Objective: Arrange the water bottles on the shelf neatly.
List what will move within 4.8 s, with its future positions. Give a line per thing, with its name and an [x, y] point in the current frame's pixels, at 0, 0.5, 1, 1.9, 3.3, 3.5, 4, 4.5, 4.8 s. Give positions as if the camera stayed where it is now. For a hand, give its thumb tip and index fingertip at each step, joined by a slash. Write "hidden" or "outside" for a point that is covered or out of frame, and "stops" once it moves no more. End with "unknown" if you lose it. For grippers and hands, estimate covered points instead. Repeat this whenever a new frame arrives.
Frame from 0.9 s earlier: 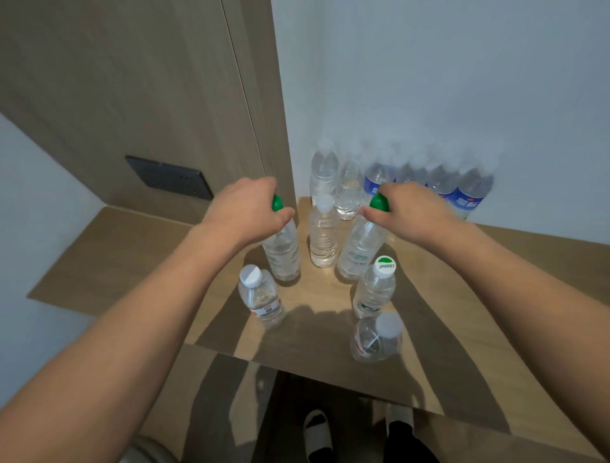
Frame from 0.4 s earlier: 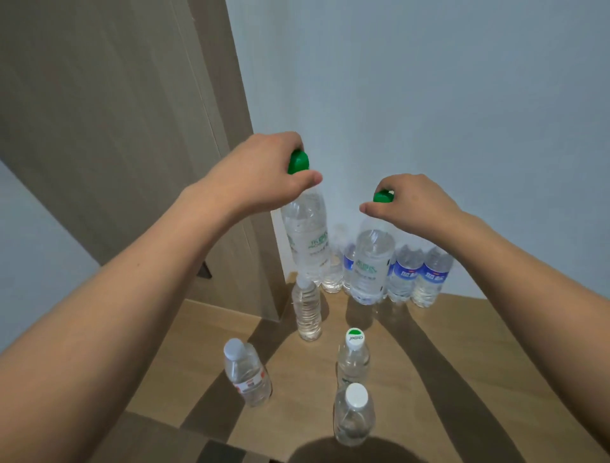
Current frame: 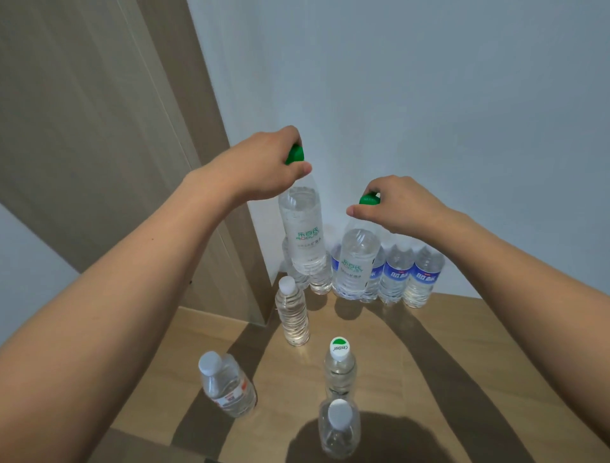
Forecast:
green-capped water bottle: [302, 220] [303, 240] [296, 266] [294, 272] [287, 267] stops
green-capped water bottle: [357, 254] [353, 264] [330, 274] [315, 278] stops
red-label water bottle with white cap: [228, 386] [228, 386] [228, 386] [228, 386] [228, 386] [228, 386] [228, 387] [214, 378] [215, 305]
red-label water bottle with white cap: [339, 429] [339, 429] [339, 429] [339, 429] [339, 429] [337, 428] [320, 417] [287, 380] [301, 310]
left hand: [309, 162]/[295, 154] [309, 204]/[304, 190] [297, 244]/[297, 230] [289, 256]/[291, 245] [272, 322]/[271, 297] [284, 295]/[282, 268] [234, 349]/[219, 327] [225, 320]/[189, 334] [239, 220]/[179, 241]
right hand: [348, 207]/[366, 205] [342, 224]/[355, 222] [321, 254]/[329, 246] [307, 259]/[312, 253] [314, 409]/[332, 377] [312, 421]/[331, 395] [300, 388]/[315, 378] [266, 337]/[280, 329] [278, 255]/[299, 250]

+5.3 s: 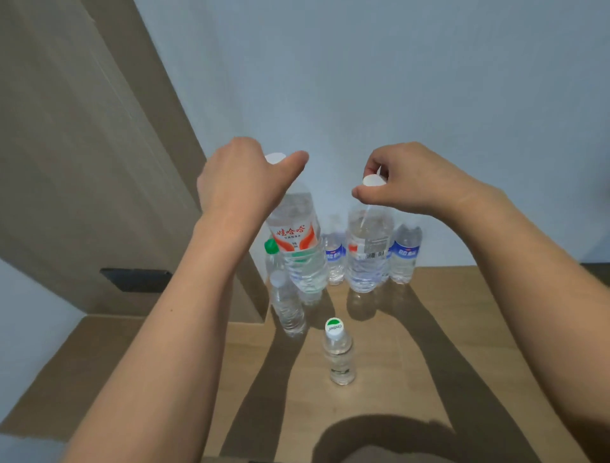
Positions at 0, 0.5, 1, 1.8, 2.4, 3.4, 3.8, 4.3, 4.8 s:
red-label water bottle with white cap: [295, 232] [339, 256] [334, 265] [336, 269] [328, 257] stops
red-label water bottle with white cap: [369, 242] [384, 267] [361, 266] [360, 264] [370, 271] stops
clear ribbed bottle with white cap: [287, 305] [287, 305] [287, 305] [287, 305] [287, 305] [351, 334] [392, 281] [386, 274] [385, 275]
water bottle with green-and-white cap: [338, 353] [338, 353] [338, 353] [338, 353] [338, 353] [415, 318] [438, 282] [420, 272] [412, 271]
left hand: [300, 150]/[260, 178] [337, 216]/[321, 235] [336, 228]/[321, 244] [335, 239]/[321, 246] [279, 267]/[269, 250] [357, 304]/[351, 287] [400, 260]/[390, 243] [392, 254]/[383, 239] [392, 251]/[382, 239]
right hand: [354, 190]/[367, 182] [381, 245]/[380, 234] [360, 247]/[357, 246] [356, 249]/[355, 249] [329, 272]/[322, 257] [404, 292]/[412, 284] [436, 265]/[440, 254] [420, 255]/[423, 250] [410, 252]/[413, 247]

